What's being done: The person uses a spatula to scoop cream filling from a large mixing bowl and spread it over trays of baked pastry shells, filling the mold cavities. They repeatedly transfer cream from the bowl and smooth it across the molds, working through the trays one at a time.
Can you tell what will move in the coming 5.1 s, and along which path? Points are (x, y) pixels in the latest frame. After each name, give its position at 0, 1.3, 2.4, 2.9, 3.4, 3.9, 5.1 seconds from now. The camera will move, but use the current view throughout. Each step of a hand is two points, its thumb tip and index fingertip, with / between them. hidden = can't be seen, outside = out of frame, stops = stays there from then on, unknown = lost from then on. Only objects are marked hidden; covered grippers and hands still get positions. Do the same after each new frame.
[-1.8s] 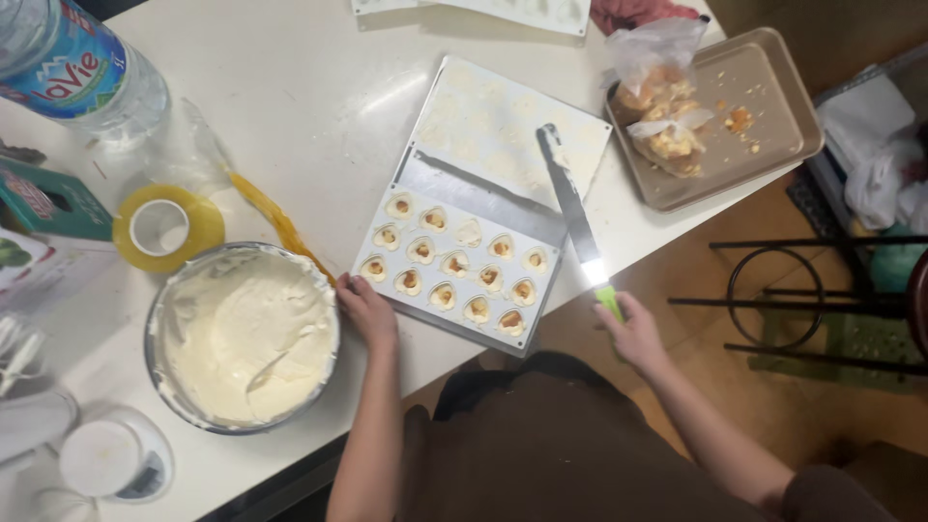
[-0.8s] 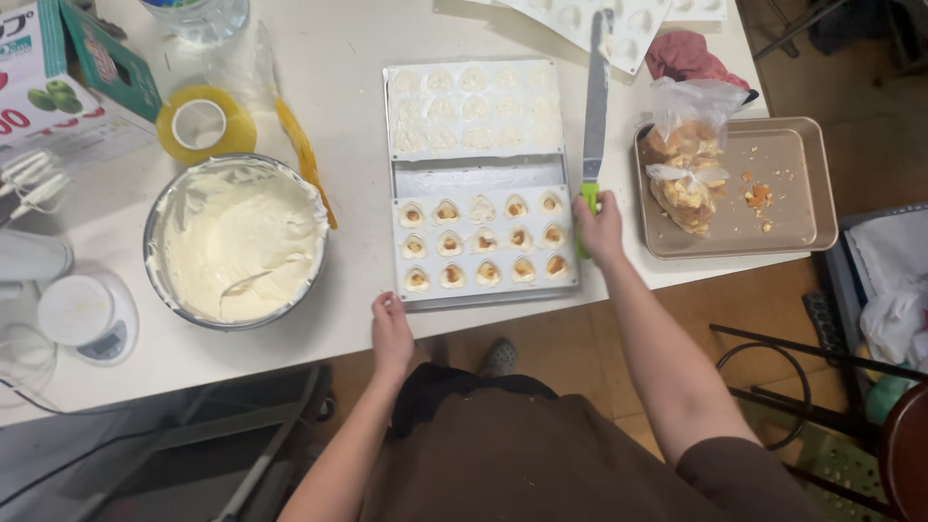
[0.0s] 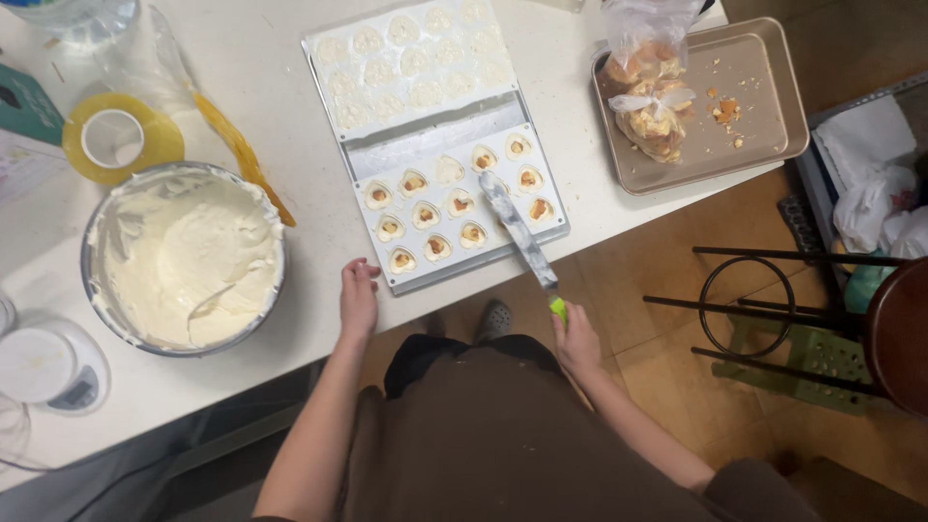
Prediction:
offset spatula with green handle: (531, 254) (591, 238) (384, 289) (409, 289) (412, 259) (397, 238) (370, 287)
metal spoon: (216, 297) (216, 297) (216, 297) (275, 269) (251, 277) (214, 310) (235, 324)
left hand: (361, 266)/(366, 262) (351, 259)/(356, 254) (149, 336)/(153, 334) (232, 282)/(241, 283) (203, 292)/(210, 296) (177, 352)/(161, 360) (232, 356)/(239, 376)
right hand: (553, 312)/(562, 299) (597, 313)/(587, 306) (426, 339)/(423, 337) (445, 367)/(439, 360) (452, 329)/(444, 323) (445, 301)/(439, 298) (409, 352)/(404, 346)

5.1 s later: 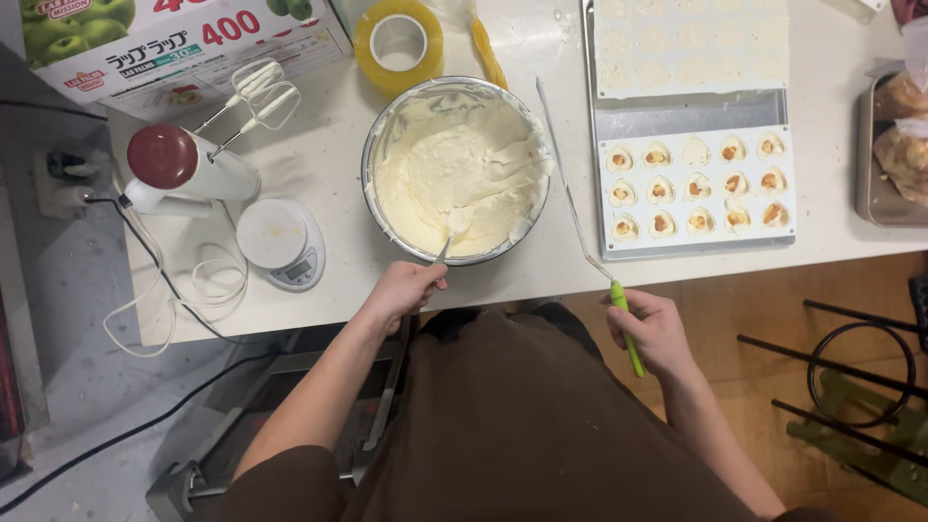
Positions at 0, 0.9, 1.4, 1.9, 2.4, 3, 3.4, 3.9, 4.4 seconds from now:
offset spatula with green handle: (583, 239) (588, 210) (588, 226) (568, 226) (564, 197) (580, 216) (583, 231) (790, 209) (862, 184)
steel mixing bowl of cream: (457, 171) (457, 171) (457, 171) (457, 171) (457, 171) (460, 171) (457, 165) (631, 104) (798, 84)
metal spoon: (448, 241) (411, 247) (411, 247) (435, 235) (437, 248) (431, 231) (427, 218) (572, 147) (768, 108)
left hand: (443, 269)/(442, 288) (409, 429)/(516, 417) (388, 259)/(401, 262) (423, 233)/(423, 274) (447, 257)/(427, 282) (407, 226)/(417, 228) (404, 205)/(405, 213) (538, 130)/(518, 155) (720, 96)/(696, 119)
right hand: (610, 311)/(602, 304) (617, 285)/(607, 279) (610, 299)/(601, 292) (613, 265)/(616, 269) (608, 218)/(624, 230) (610, 251)/(611, 242) (620, 279)/(613, 268) (838, 262)/(835, 216) outside

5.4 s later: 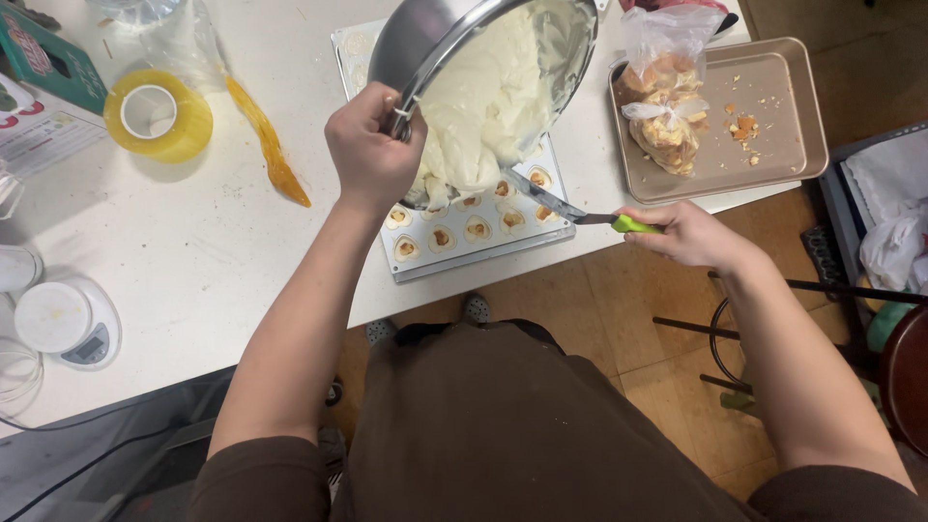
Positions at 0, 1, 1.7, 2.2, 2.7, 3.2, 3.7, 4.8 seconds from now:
offset spatula with green handle: (566, 210) (603, 195) (575, 223) (600, 232) (608, 180) (568, 207) (593, 239) (636, 236)
steel mixing bowl of cream: (486, 90) (474, 70) (524, 67) (496, 74) (456, 64) (481, 80) (511, 67) (435, 55)
metal spoon: (407, 116) (395, 103) (433, 97) (411, 93) (372, 92) (403, 108) (427, 94) (340, 104)
left hand: (416, 105)/(401, 125) (405, 94)/(390, 115) (443, 82)/(428, 100) (418, 77)/(406, 101) (382, 73)/(368, 103) (408, 94)/(395, 113) (433, 79)/(421, 98) (341, 72)/(326, 105)
right hand: (633, 241)/(618, 215) (675, 244)/(669, 211) (640, 251)/(625, 223) (689, 271)/(674, 239) (675, 231)/(672, 198) (630, 229)/(611, 202) (677, 266)/(656, 235) (678, 295)/(671, 266)

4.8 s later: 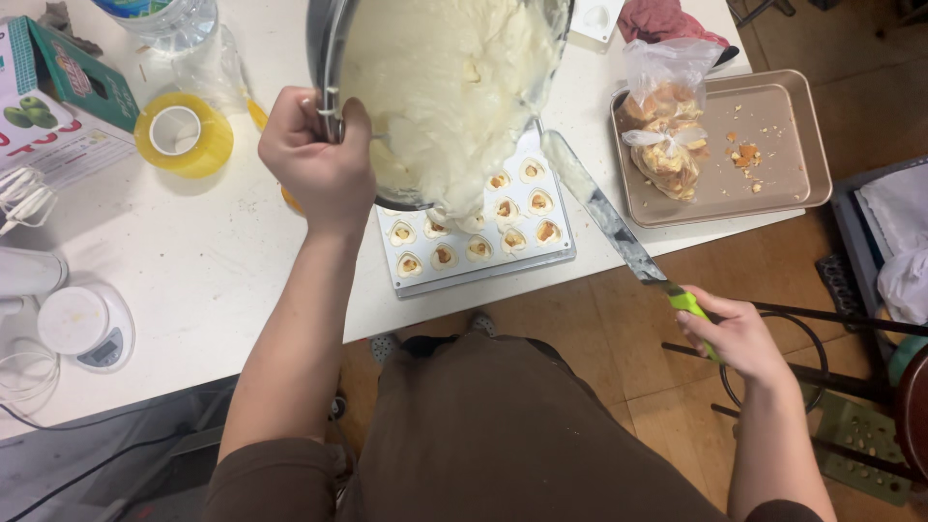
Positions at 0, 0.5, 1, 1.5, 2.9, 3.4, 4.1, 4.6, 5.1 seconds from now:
offset spatula with green handle: (638, 258) (639, 221) (605, 234) (645, 253) (517, 253) (529, 263) (533, 240) (492, 234) (493, 235)
steel mixing bowl of cream: (439, 84) (488, 88) (523, 88) (400, 67) (184, 251) stops
metal spoon: (348, 128) (392, 127) (432, 125) (352, 127) (208, 303) hidden hidden hidden hidden
left hand: (350, 99)/(335, 129) (402, 106)/(387, 138) (442, 109)/(427, 132) (314, 92)/(298, 100) (165, 301)/(179, 325) (240, 197)/(237, 223) (243, 247)/(228, 268) (241, 317)/(245, 294) (211, 292)/(216, 284)
right hand: (680, 318)/(673, 290) (707, 265)/(695, 239) (663, 255)/(648, 225) (717, 290)/(696, 266) (562, 309)/(552, 289) (571, 327)/(563, 302) (578, 295)/(567, 277) (539, 278)/(528, 262) (538, 283)/(527, 265)

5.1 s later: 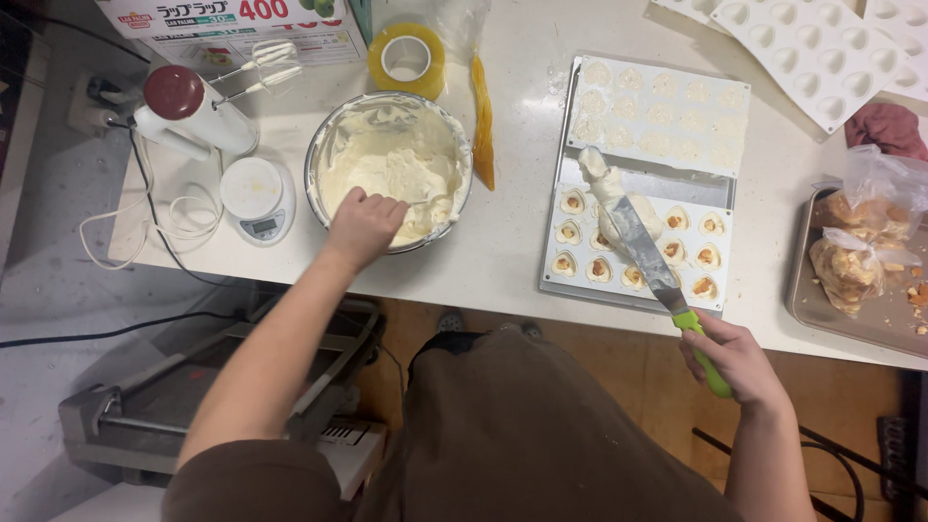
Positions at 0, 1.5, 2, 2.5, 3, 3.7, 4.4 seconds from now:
offset spatula with green handle: (654, 270) (611, 266) (644, 312) (649, 303) (611, 316) (619, 304) (606, 297)
left hand: (390, 216)/(397, 211) (304, 217)/(318, 205) (427, 279)/(435, 267) (520, 247)/(518, 237) (502, 248)/(498, 235) (507, 243)/(508, 234) (514, 235)/(517, 229)
right hand: (687, 332)/(675, 310) (631, 334)/(626, 316) (646, 379)/(648, 358) (648, 376)/(666, 358) (660, 380)/(658, 354) (620, 366)/(633, 346) (598, 377)/(616, 358)

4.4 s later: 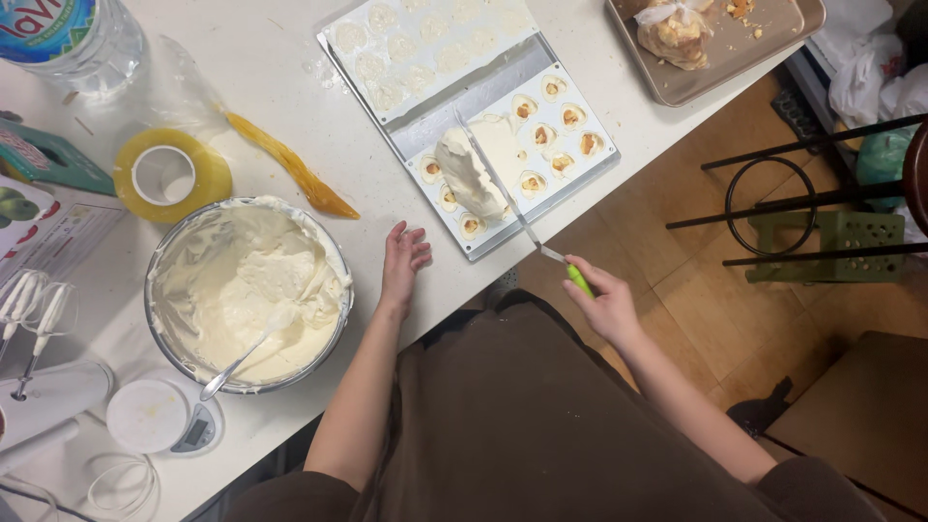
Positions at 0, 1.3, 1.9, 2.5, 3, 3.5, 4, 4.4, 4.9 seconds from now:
offset spatula with green handle: (521, 218) (558, 181) (515, 212) (517, 229) (548, 193) (541, 187) (551, 217) (594, 282) (601, 121)
left hand: (407, 234)/(406, 222) (388, 236)/(387, 228) (401, 234)/(401, 224) (406, 229)/(406, 217) (406, 230)/(405, 218) (404, 232)/(402, 221) (399, 240)/(399, 230) (403, 236)/(403, 224) (423, 219)/(415, 212)
right hand: (568, 285)/(568, 258) (593, 227)/(591, 201) (555, 261)/(549, 237) (556, 277)/(544, 257) (600, 253)/(593, 229) (586, 238)/(585, 218) (576, 271)/(579, 243) (623, 338)/(630, 311) (661, 145)/(683, 126)

